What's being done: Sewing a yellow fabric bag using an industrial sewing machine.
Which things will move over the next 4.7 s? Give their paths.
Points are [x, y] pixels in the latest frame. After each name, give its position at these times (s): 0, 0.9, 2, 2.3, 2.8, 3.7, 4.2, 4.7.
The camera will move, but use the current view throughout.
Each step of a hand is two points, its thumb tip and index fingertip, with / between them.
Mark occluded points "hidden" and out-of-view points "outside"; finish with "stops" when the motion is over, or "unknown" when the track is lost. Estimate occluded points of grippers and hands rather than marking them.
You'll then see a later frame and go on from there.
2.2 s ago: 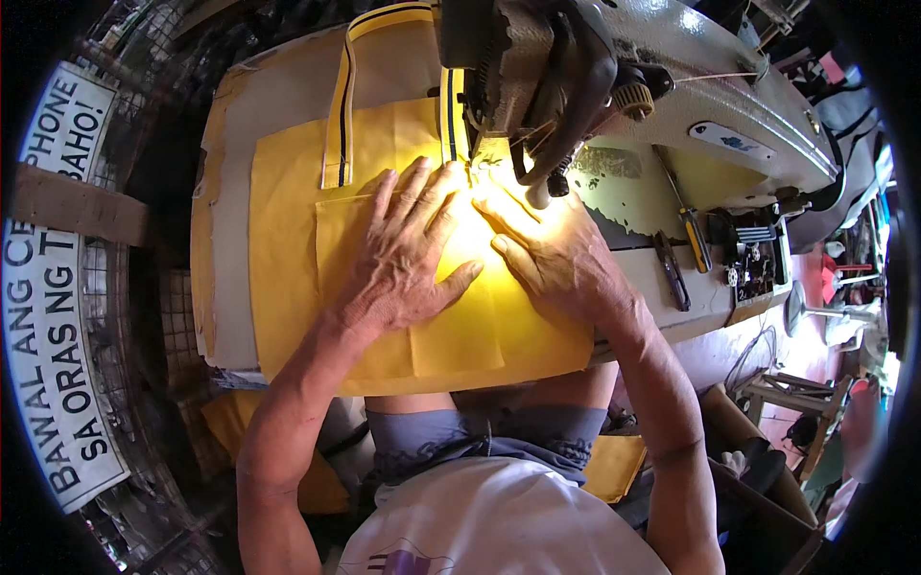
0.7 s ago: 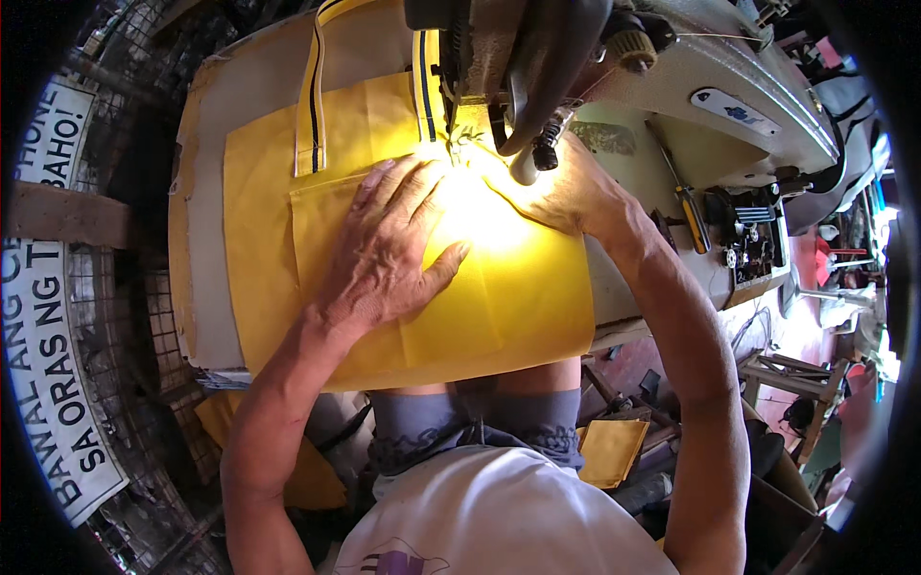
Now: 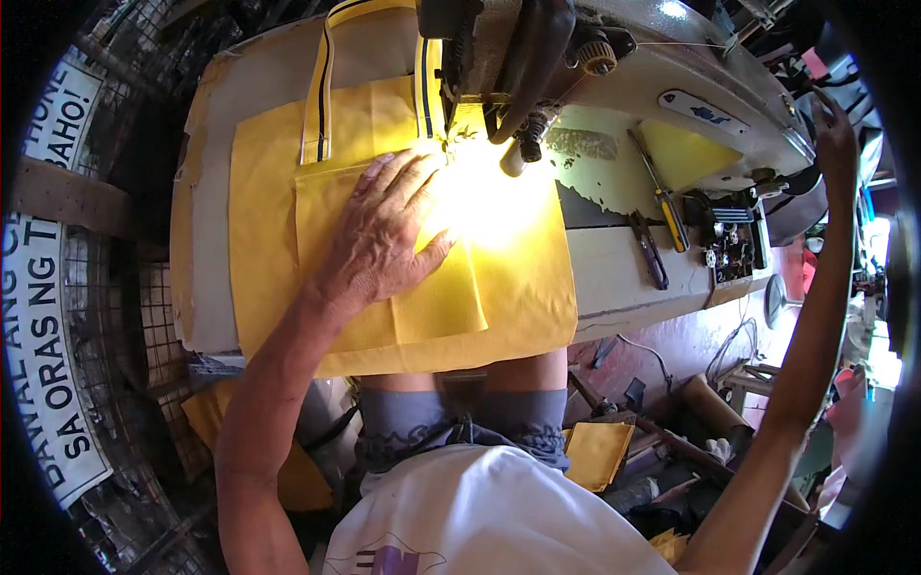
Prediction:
yellow fabric bag panel with pocket and striped handle: [391, 227] [393, 225] [386, 227] [385, 227] [387, 225] [397, 238] [393, 246] [369, 238]
left hand: [449, 227]/[449, 165] [450, 226]/[447, 168] [453, 235]/[447, 175] [456, 237]/[447, 177] [453, 232]/[448, 170] [458, 319]/[458, 288] [430, 291]/[433, 285] [445, 302]/[446, 283]
right hand: [818, 103]/[820, 93] [716, 235]/[733, 215] [704, 235]/[725, 217] [704, 235]/[728, 216] [706, 243]/[738, 224] [510, 296]/[505, 283] [470, 247]/[445, 228] [491, 303]/[467, 283]

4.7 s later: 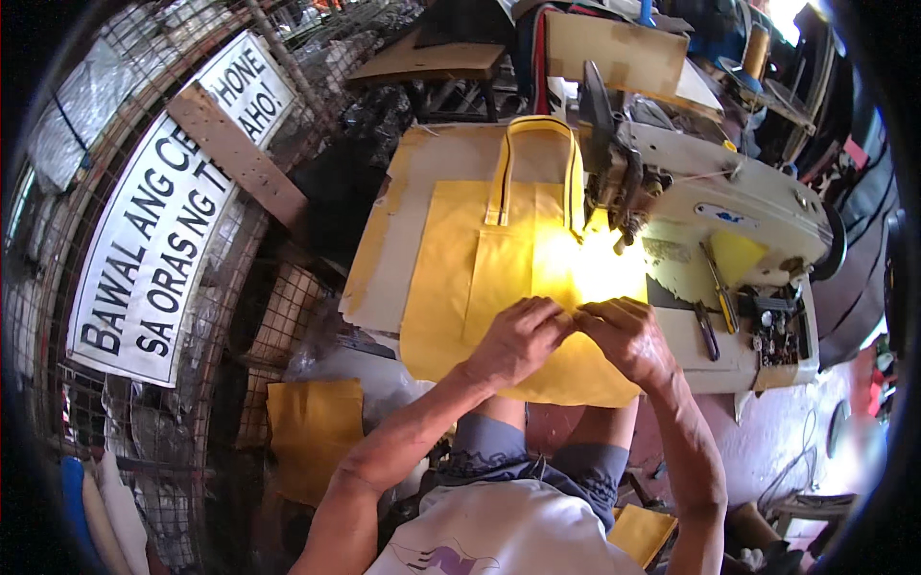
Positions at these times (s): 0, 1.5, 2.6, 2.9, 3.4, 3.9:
left hand: [562, 336]/[567, 320] [586, 309]/[587, 294] [520, 332]/[518, 307] [525, 349]/[521, 314] [522, 346]/[525, 322] [505, 340]/[519, 320]
right hand: [593, 339]/[581, 320] [587, 354]/[585, 340] [581, 347]/[583, 338] [579, 352]/[582, 339] [584, 351]/[582, 334] [593, 359]/[582, 333]

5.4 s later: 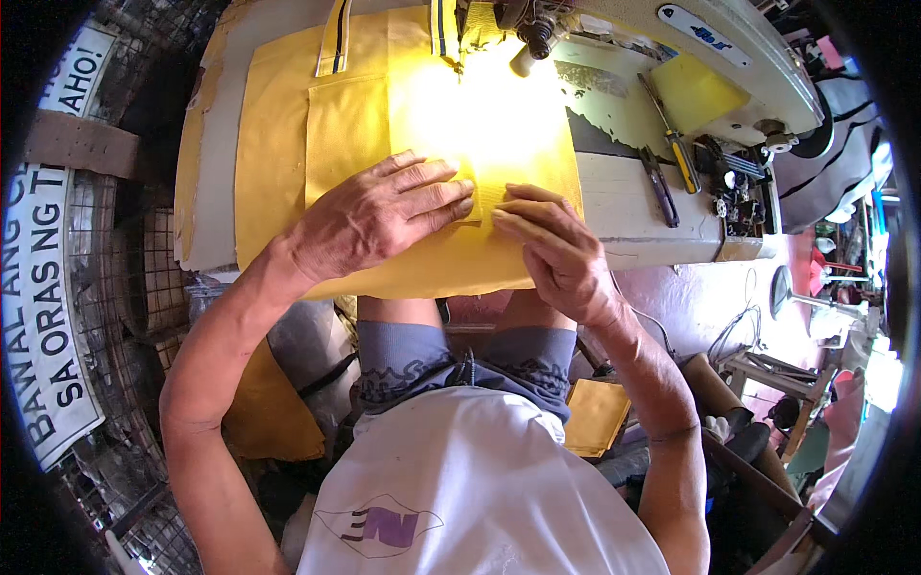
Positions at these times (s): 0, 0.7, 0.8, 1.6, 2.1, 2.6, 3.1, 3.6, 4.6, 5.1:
yellow fabric bag panel with pocket and striped handle: [400, 144] [399, 143] [399, 143] [394, 139] [396, 135] [395, 127] [390, 101] [390, 75] [389, 53] [389, 53]
black sewing machine handwheel: [816, 124] [816, 124] [816, 124] [816, 124] [816, 124] [816, 124] [816, 124] [816, 124] [832, 137] [835, 150]
left hand: [430, 229]/[463, 205] [430, 232]/[466, 209] [430, 233]/[467, 210] [423, 240]/[458, 219] [432, 272]/[463, 224] [430, 256]/[458, 206] [427, 209]/[454, 160] [427, 163]/[443, 123] [421, 132]/[446, 95] [420, 131]/[448, 93]
right hand: [517, 256]/[499, 212] [520, 247]/[494, 215] [520, 245]/[494, 215] [505, 271]/[488, 227] [520, 285]/[490, 224] [515, 274]/[489, 204] [517, 209]/[485, 165] [513, 171]/[486, 136] [815, 88]/[807, 65] [831, 160]/[837, 144]

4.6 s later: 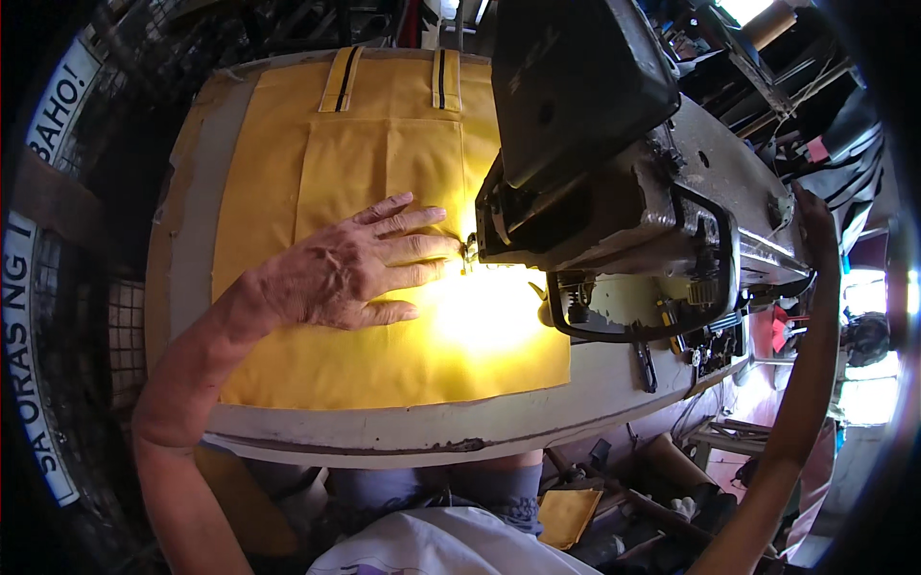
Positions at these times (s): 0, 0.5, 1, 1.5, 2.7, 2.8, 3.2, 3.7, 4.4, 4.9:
yellow fabric bag panel with pocket and striped handle: [386, 208] [385, 207] [384, 209] [360, 316] [420, 354] [421, 355] [426, 357] [425, 352] [431, 371] [433, 384]
black sewing machine handwheel: [809, 247] [810, 257] [810, 248] [803, 267] stops
left hand: [418, 317]/[445, 268] [416, 313]/[447, 266] [417, 307]/[449, 261] [498, 356]/[462, 291] [477, 425]/[483, 405] [475, 422]/[481, 403] [462, 413]/[477, 397] [366, 354]/[393, 342] [369, 362]/[389, 344] [409, 383]/[408, 366]
right hand: [800, 203]/[796, 180] [805, 270]/[813, 253] [813, 221]/[805, 209] [762, 298]/[778, 279] [512, 427]/[511, 411] [507, 428]/[506, 412] [509, 414]/[508, 400] [456, 279]/[448, 262] [422, 327]/[406, 311] [431, 384]/[426, 364]

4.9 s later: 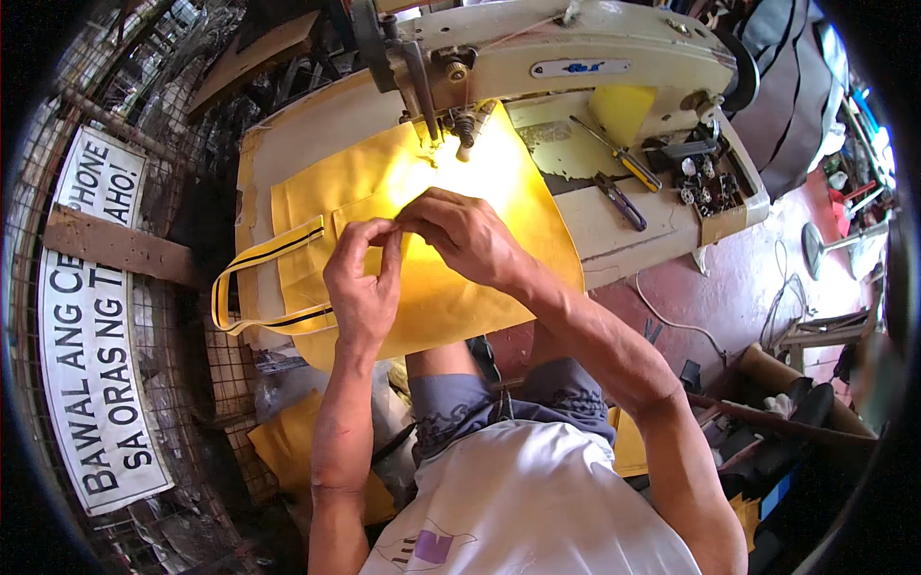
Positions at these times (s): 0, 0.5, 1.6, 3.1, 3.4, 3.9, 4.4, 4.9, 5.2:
yellow fabric bag panel with pocket and striped handle: [417, 234] [408, 235] [396, 238] [401, 224] [399, 224] [404, 221] [394, 201] [393, 191] [390, 188]
left hand: [402, 239]/[392, 220] [436, 215]/[440, 205] [484, 221]/[460, 195] [453, 234]/[444, 206] [454, 247]/[448, 224] [456, 260]/[448, 231] [445, 232]/[439, 206] [440, 220]/[439, 192] [437, 217]/[434, 187]
right hand: [415, 234]/[409, 222] [486, 278]/[475, 262] [500, 270]/[490, 260] [493, 299]/[475, 257] [492, 289]/[475, 255] [494, 294]/[475, 258] [480, 268]/[463, 227] [474, 253]/[458, 214] [463, 233]/[458, 210]

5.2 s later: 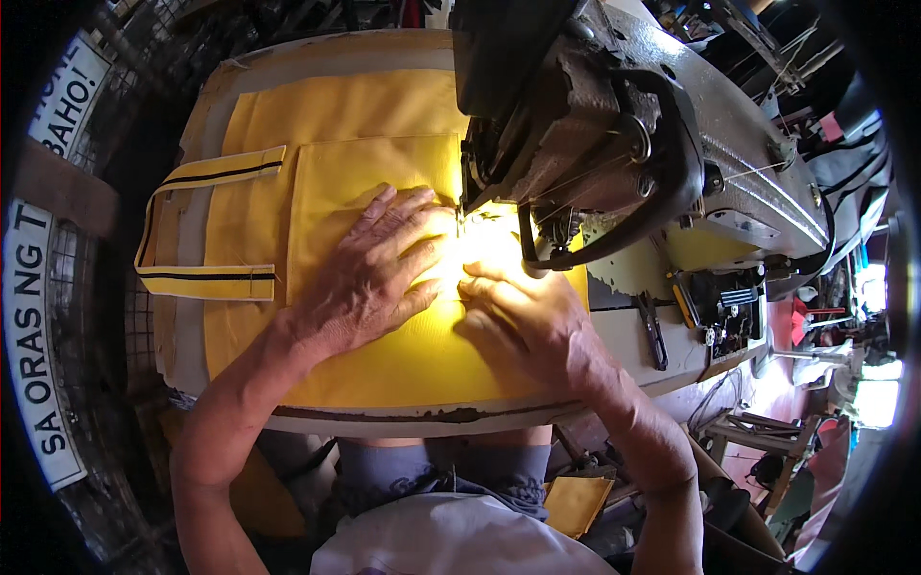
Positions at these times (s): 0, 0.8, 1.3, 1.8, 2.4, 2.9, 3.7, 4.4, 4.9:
yellow fabric bag panel with pocket and striped handle: [383, 223] [382, 220] [379, 226] [388, 243] [390, 237] [389, 232] [386, 208] [382, 187] [381, 186]
left hand: [436, 284]/[446, 241] [425, 306]/[431, 270] [420, 299]/[427, 279] [413, 303]/[424, 280] [411, 305]/[438, 288] [421, 310]/[445, 283] [422, 333]/[443, 270] [416, 307]/[435, 250] [418, 301]/[439, 242]
right hand: [469, 325]/[472, 290] [471, 305]/[469, 275] [494, 310]/[470, 273] [487, 300]/[471, 284] [503, 287]/[505, 278] [495, 307]/[479, 295] [508, 309]/[478, 275] [835, 168]/[832, 155] [811, 170]/[811, 169]

